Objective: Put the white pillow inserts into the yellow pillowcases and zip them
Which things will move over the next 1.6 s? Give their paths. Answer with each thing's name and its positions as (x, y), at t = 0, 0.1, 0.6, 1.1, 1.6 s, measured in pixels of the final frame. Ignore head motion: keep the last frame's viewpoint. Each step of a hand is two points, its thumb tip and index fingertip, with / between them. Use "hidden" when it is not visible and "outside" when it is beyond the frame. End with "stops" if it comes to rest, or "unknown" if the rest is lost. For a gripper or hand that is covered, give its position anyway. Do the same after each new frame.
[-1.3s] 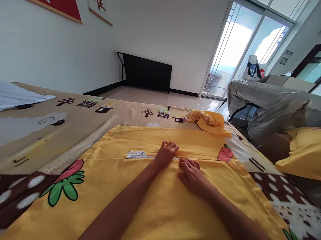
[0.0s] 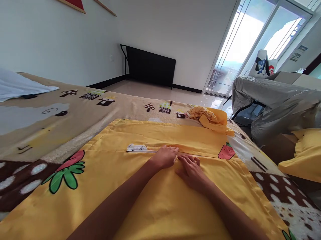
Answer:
left hand: (176, 156)/(177, 155) (176, 155)/(177, 155) (177, 151)/(177, 145) (178, 148)/(176, 142) (179, 143)/(176, 136)
right hand: (178, 170)/(176, 159) (179, 169)/(176, 160) (174, 177)/(176, 177) (170, 181)/(177, 185) (165, 191)/(166, 186)

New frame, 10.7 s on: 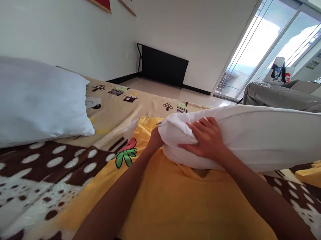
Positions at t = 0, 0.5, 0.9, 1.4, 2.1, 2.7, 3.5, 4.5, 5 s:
white pillow insert with navy stripe: (241, 137) (240, 140) (230, 130) (236, 132) (257, 154) (254, 160) (251, 155) (266, 159) (295, 151)
left hand: (171, 133)/(170, 130) (169, 135)/(168, 136) (161, 138)/(161, 140) (180, 130)/(164, 113) (190, 149)/(188, 128) (204, 209)/(209, 159) (203, 158)/(202, 151) (187, 134)/(189, 145) (200, 176)/(198, 174)
right hand: (181, 146)/(184, 128) (187, 153)/(184, 135) (189, 131)/(186, 124) (202, 124)/(198, 126) (217, 144)/(209, 144) (211, 152)/(208, 146) (215, 178)/(208, 153) (220, 155)/(224, 154) (270, 126)/(282, 124)

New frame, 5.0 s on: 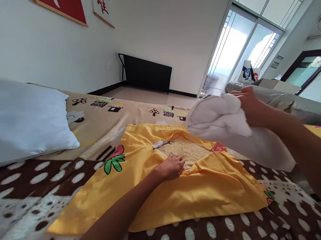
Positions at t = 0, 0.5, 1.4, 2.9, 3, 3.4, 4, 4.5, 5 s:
yellow pillowcase with carrot print: (163, 181) (161, 183) (157, 185) (162, 179) (161, 177) (156, 178) (150, 178) (138, 182) (145, 172)
white pillow insert with navy stripe: (241, 133) (229, 153) (225, 152) hidden (233, 155) (228, 158) (230, 163) (230, 166) (228, 161)
right hand: (226, 118)/(231, 115) (185, 144)/(181, 141) (185, 144)/(181, 141) unknown

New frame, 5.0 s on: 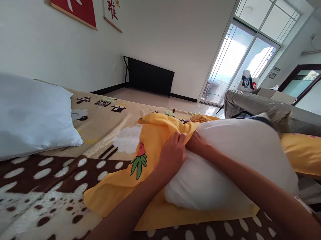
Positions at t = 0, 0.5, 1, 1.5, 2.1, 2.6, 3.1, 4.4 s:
yellow pillowcase with carrot print: (150, 170) (153, 164) (168, 171) (175, 165) (181, 163) (161, 165) (165, 173) (163, 144)
white pillow insert with navy stripe: (229, 163) (227, 159) (236, 155) (237, 158) (241, 164) (228, 172) (234, 177) (248, 186)
left hand: (180, 144)/(184, 139) (172, 154)/(177, 142) (174, 156)/(176, 143) (195, 153)/(194, 141) (211, 146)/(210, 131) (193, 193)/(204, 168) (199, 148)/(197, 142) (255, 124)/(249, 130)

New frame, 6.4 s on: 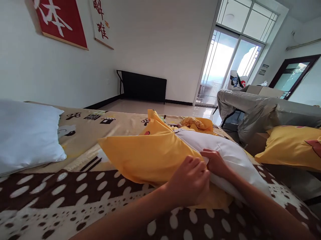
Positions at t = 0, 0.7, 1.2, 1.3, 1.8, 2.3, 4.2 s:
yellow pillowcase with carrot print: (158, 157) (161, 148) (152, 155) (152, 156) (155, 156) (168, 155) (162, 152)
white pillow insert with navy stripe: (226, 160) (215, 164) (212, 160) (211, 161) (209, 161) (203, 157) (203, 157)
left hand: (207, 182)/(201, 183) (157, 152)/(158, 158) (172, 190)/(172, 195) (166, 189)/(160, 200) (121, 150)/(126, 152) (130, 131)/(130, 128) (129, 139)/(133, 136)
right hand: (205, 160)/(197, 157) (192, 167)/(185, 163) (185, 166)/(182, 165) (189, 169)/(181, 163) (168, 162)/(165, 155) (198, 148)/(199, 142) (144, 140)/(142, 145)

